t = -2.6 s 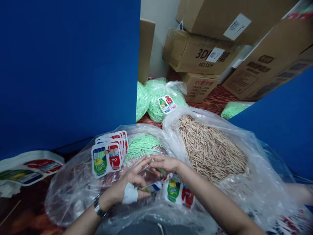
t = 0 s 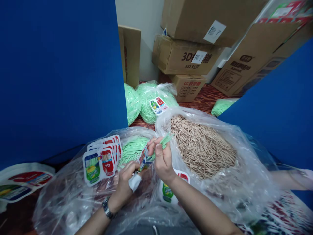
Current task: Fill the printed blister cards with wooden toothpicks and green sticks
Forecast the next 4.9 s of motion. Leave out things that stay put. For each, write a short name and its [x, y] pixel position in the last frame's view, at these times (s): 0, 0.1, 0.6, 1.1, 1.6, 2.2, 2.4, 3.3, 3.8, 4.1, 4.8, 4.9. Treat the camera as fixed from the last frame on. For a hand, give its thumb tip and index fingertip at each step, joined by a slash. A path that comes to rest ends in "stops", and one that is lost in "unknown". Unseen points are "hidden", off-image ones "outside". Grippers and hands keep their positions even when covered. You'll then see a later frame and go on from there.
printed soda-can blister card: [142, 161] [143, 160] [143, 159] [109, 149] [110, 153] [135, 159] [133, 163] [113, 183] [108, 172] [106, 166] [113, 165] [113, 165]
printed soda-can blister card: [173, 187] [173, 187] [173, 187] [173, 187] [173, 187] [173, 187] [173, 187] [173, 187] [173, 187] [178, 183] [180, 178] [179, 177]
single green stick: hidden hidden [114, 180] [114, 180] [123, 169] [137, 154] hidden hidden hidden hidden hidden hidden
left hand: [143, 170]/[141, 174] [142, 169]/[141, 173] [141, 169]/[141, 168] [117, 159]/[112, 161] [114, 165]/[109, 168] [132, 173]/[129, 174] [131, 174]/[129, 172] [116, 180]/[117, 175] unknown
right hand: [158, 145]/[153, 146] [155, 147]/[150, 147] [150, 154]/[144, 143] [136, 163]/[134, 162] [114, 192]/[106, 192] [143, 159]/[140, 155] [145, 155]/[139, 145] [155, 168]/[150, 159] [177, 177]/[178, 169] [180, 168]/[178, 165] [168, 173]/[170, 172] [169, 175]/[172, 178]

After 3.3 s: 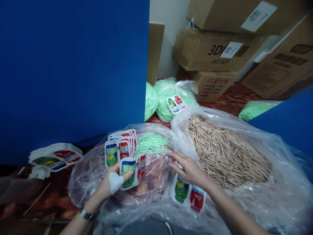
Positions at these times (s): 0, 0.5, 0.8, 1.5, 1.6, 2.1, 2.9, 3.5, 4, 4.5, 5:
printed soda-can blister card: [133, 171] [128, 160] [124, 154] [129, 155] stops
printed soda-can blister card: [189, 193] [189, 193] [199, 185] [208, 179] [206, 178] [200, 176] [203, 176] [205, 172] [228, 172] [240, 170] [275, 165]
bunch of wooden toothpicks: hidden hidden hidden hidden hidden hidden hidden [229, 167] [254, 146] [224, 153] [233, 157]
right hand: [171, 165]/[166, 156] [192, 179]/[194, 171] [197, 171]/[194, 167] [186, 172]/[188, 172] [187, 175]/[189, 179] [217, 162]/[217, 159] [224, 160]/[219, 159] [228, 155]/[219, 157] [247, 151]/[235, 147] [222, 156]/[213, 147] [244, 159]/[231, 146]

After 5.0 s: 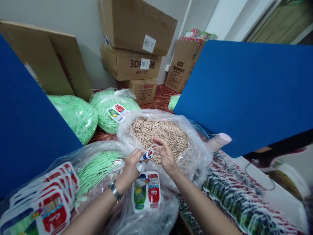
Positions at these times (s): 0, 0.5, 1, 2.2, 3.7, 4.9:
printed soda-can blister card: [147, 155] [157, 144] [150, 149] hidden [113, 220] [112, 204]
bunch of wooden toothpicks: [156, 148] [159, 139] hidden hidden hidden hidden
left hand: [148, 158]/[149, 158] [156, 148]/[153, 152] [152, 153]/[148, 156] unknown
right hand: [160, 148]/[154, 140] [167, 136]/[160, 130] [160, 137]/[156, 134] [148, 186]/[147, 184] [147, 201]/[153, 178] [108, 169]/[105, 172]

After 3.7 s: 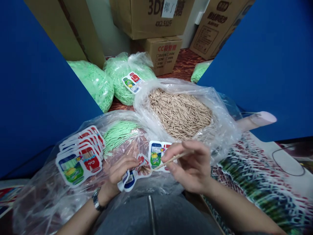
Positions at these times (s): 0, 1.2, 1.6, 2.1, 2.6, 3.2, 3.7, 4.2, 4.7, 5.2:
printed soda-can blister card: [135, 173] [133, 161] [136, 160] [136, 158] [131, 155] [129, 149] [129, 156] [136, 161] [127, 147] [122, 141]
bunch of green sticks: hidden hidden hidden hidden [131, 127] [129, 138] [132, 123] [129, 134] [129, 104] [121, 122]
left hand: [136, 172]/[141, 166] [132, 168]/[124, 172] [133, 170]/[127, 174] [133, 168]/[127, 171] [127, 165]/[122, 170] [125, 160]/[121, 164] [127, 166]/[125, 170] [133, 174]/[123, 178] [125, 159]/[119, 164] [122, 151]/[117, 155]
right hand: [170, 166]/[183, 145] [127, 135]/[124, 136] [132, 126]/[131, 124] [131, 125]/[131, 125] [131, 130]/[136, 133] [129, 140]/[132, 143] [130, 124]/[130, 127] [132, 136]/[131, 137] [125, 99]/[127, 103] [116, 126]/[111, 129]

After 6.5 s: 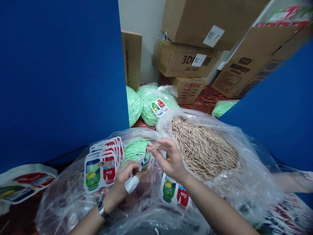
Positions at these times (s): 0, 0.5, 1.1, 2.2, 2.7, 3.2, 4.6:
printed soda-can blister card: [145, 161] [144, 160] [127, 179] hidden hidden hidden hidden
stack of printed blister cards: [106, 151] [106, 151] [106, 151] [94, 179] [96, 175] [142, 183] [138, 188]
left hand: [142, 173]/[140, 173] [137, 169]/[134, 163] [125, 179]/[124, 171] unknown
right hand: [153, 153]/[155, 143] [151, 151]/[151, 148] [133, 171]/[135, 165] [108, 163]/[108, 163] [104, 191]/[109, 160] [148, 202]/[157, 163] [146, 211]/[139, 182]

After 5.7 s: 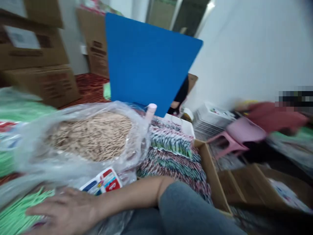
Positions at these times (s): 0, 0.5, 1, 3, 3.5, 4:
stack of printed blister cards: hidden hidden [204, 159] [172, 158] [150, 153] [153, 149]

